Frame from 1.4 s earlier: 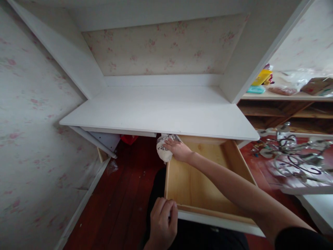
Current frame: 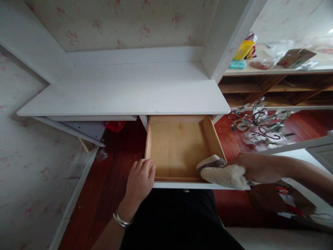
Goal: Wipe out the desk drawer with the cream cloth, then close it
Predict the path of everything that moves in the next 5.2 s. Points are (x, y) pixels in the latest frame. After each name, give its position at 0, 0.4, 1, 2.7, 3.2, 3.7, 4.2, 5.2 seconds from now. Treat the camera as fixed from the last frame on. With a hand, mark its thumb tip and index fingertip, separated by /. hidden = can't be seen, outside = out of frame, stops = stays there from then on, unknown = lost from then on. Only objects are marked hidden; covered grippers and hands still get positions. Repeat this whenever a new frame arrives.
cream cloth with grey pattern: (224, 174) (218, 162) (199, 126) (137, 174) (143, 130) (139, 161) (182, 178) (222, 160)
wooden desk drawer with white front: (182, 150) (182, 150) (186, 152) hidden (184, 151) (184, 149) (184, 148) (179, 135)
right hand: (244, 175)/(237, 182) (245, 174)/(217, 160) (208, 128)/(200, 124) (151, 184)/(141, 178) (147, 136)/(141, 134) (148, 170)/(135, 163) (193, 189)/(181, 185) (237, 161)/(229, 157)

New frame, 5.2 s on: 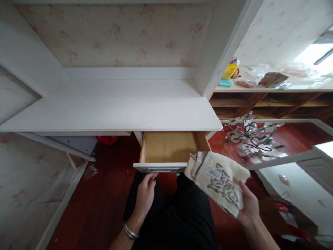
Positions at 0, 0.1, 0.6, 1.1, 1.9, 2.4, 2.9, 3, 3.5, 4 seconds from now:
cream cloth with grey pattern: (219, 181) (213, 179) (217, 180) (198, 149) (189, 143) (184, 137) (183, 139) (191, 139) (201, 138) (143, 141)
wooden desk drawer with white front: (174, 150) (174, 150) (175, 141) (173, 139) stops
left hand: (155, 180)/(157, 176) (156, 173)/(158, 171) (158, 148)/(159, 145) (157, 139)/(159, 134) (139, 117)/(138, 114) stops
right hand: (234, 183)/(225, 177) (221, 180)/(217, 178) (222, 182)/(218, 178) (200, 146)/(198, 143) (192, 139)/(192, 136) (182, 132)/(184, 128) (181, 136)/(186, 133) (190, 136)/(195, 133) (202, 135)/(205, 129) (144, 138)/(147, 135)

